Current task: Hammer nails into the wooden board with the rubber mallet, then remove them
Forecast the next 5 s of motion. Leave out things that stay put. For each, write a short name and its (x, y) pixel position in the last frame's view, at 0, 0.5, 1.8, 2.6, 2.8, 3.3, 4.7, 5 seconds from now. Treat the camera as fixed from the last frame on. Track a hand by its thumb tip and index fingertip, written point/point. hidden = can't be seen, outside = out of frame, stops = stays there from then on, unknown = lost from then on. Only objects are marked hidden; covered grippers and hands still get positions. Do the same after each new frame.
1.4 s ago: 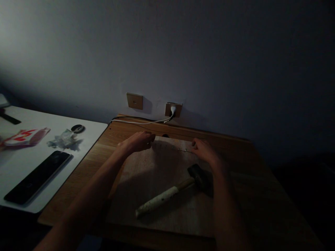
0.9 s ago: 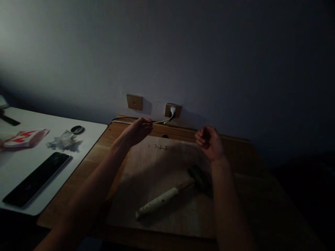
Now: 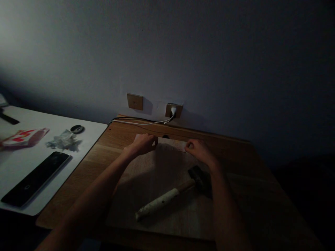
bunch of small metal nails: hidden hidden hidden hidden hidden hidden (158, 159) (167, 171)
left hand: (153, 147)/(155, 146) (155, 124)/(155, 131) (164, 145)/(160, 148) (163, 149)/(168, 149) (166, 147)/(166, 147) unknown
right hand: (185, 148)/(186, 149) (191, 132)/(193, 139) (177, 139)/(180, 144) (198, 130)/(195, 134) (213, 124)/(210, 131) (167, 136)/(160, 143) (197, 128)/(183, 129) (195, 128)/(184, 126)

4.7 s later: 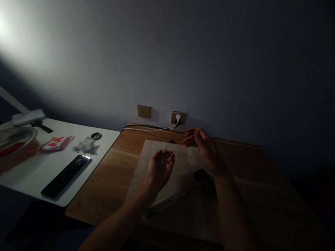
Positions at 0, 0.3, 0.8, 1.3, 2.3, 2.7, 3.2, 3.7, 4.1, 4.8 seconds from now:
square wooden board: (173, 183) (173, 183) (173, 183) (173, 183) (173, 183) (173, 183) (173, 183) (173, 183) (168, 184) (140, 174)
bunch of small metal nails: (164, 160) (173, 171) (165, 168) (173, 178) hidden hidden (173, 171) stops
left hand: (166, 154)/(166, 154) (171, 159)/(173, 160) (165, 159)/(168, 158) (172, 162)/(176, 164) (182, 169)/(181, 170) (181, 171)/(183, 169) (142, 181)/(144, 181) (132, 200)/(140, 192) (128, 197)/(135, 188) (92, 186)/(97, 176)
right hand: (196, 131)/(186, 133) (195, 131)/(186, 130) (193, 131)/(187, 129) (193, 132)/(187, 129) (196, 132)/(189, 129) (196, 133)/(189, 130) (197, 137)/(194, 137) (221, 186)/(220, 181) (213, 192)/(213, 184) (175, 194)/(174, 181)

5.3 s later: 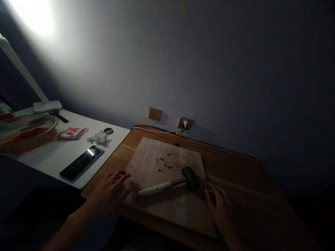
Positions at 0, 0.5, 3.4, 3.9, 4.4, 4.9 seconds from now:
rubber mallet with pale handle: (171, 184) (185, 194) hidden hidden (200, 213) (201, 212)
square wooden board: (165, 178) (177, 184) stops
left hand: (128, 187)/(131, 177) (171, 178)/(174, 174) (174, 165)/(175, 169) (196, 161)/(199, 163) (199, 163)/(201, 164) (193, 167)/(191, 165)
right hand: (206, 190)/(205, 184) (208, 201)/(204, 193) unknown

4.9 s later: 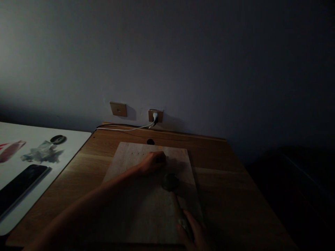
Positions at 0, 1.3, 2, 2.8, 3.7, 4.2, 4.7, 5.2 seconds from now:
rubber mallet with pale handle: (177, 206) (194, 203) (193, 204) (195, 205) (195, 204) (194, 203) (195, 189) (193, 196)
left hand: (165, 164)/(164, 162) (174, 157)/(178, 156) (173, 159)/(178, 155) (174, 159)/(178, 154) (173, 158)/(178, 154) (174, 159)/(178, 154) (173, 158)/(178, 152) (168, 164)/(172, 159)
right hand: (178, 222)/(179, 211) (195, 208)/(194, 203) (190, 204)/(193, 198) (190, 203)/(191, 197) (189, 204)/(193, 196) (190, 202)/(191, 196) (185, 176)/(184, 179) (185, 185)/(185, 185)

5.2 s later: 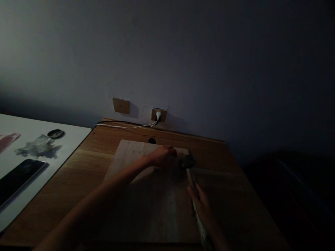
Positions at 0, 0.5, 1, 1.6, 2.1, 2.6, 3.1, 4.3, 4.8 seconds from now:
rubber mallet with pale handle: (195, 196) (193, 198) (193, 197) (193, 197) (193, 197) (195, 196) (186, 187) (187, 199) (186, 193)
left hand: (170, 163)/(174, 159) (162, 173)/(163, 174) (164, 158)/(166, 161) (167, 153)/(171, 155) (169, 156)/(171, 159) (168, 155)/(170, 156) (166, 156)/(172, 149) (160, 155)/(163, 155) (161, 155)/(163, 156)
right hand: (188, 185)/(186, 185) (186, 186)/(187, 183) (187, 186)/(186, 183) (187, 186)/(184, 185) (187, 186)/(185, 185) (189, 184)/(188, 188) (178, 174)/(179, 178) (182, 191)/(183, 186) (178, 184)/(177, 182)

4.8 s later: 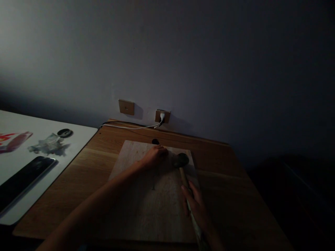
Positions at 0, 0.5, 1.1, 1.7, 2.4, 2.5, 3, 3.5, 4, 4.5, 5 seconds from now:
rubber mallet with pale handle: (189, 195) (182, 184) (185, 196) (184, 195) (185, 196) (185, 196) (185, 196) (185, 196) (182, 189) (179, 188) (182, 196)
left hand: (165, 155)/(167, 157) (163, 157)/(168, 150) (159, 174)/(160, 167) (155, 172)/(157, 170) (152, 162)/(157, 161) (154, 158)/(159, 156) (157, 154)/(160, 155) (159, 154)/(161, 155) (156, 155)/(162, 148) (156, 155)/(161, 148) (159, 175)/(161, 173)
right hand: (182, 185)/(180, 183) (174, 173)/(174, 177) (178, 187)/(179, 184) (178, 187)/(180, 182) (178, 187)/(178, 184) (178, 187)/(178, 184) (179, 187)/(178, 185) (178, 187)/(176, 187) (173, 179)/(174, 183) (170, 178)/(170, 180) (175, 188)/(176, 187)

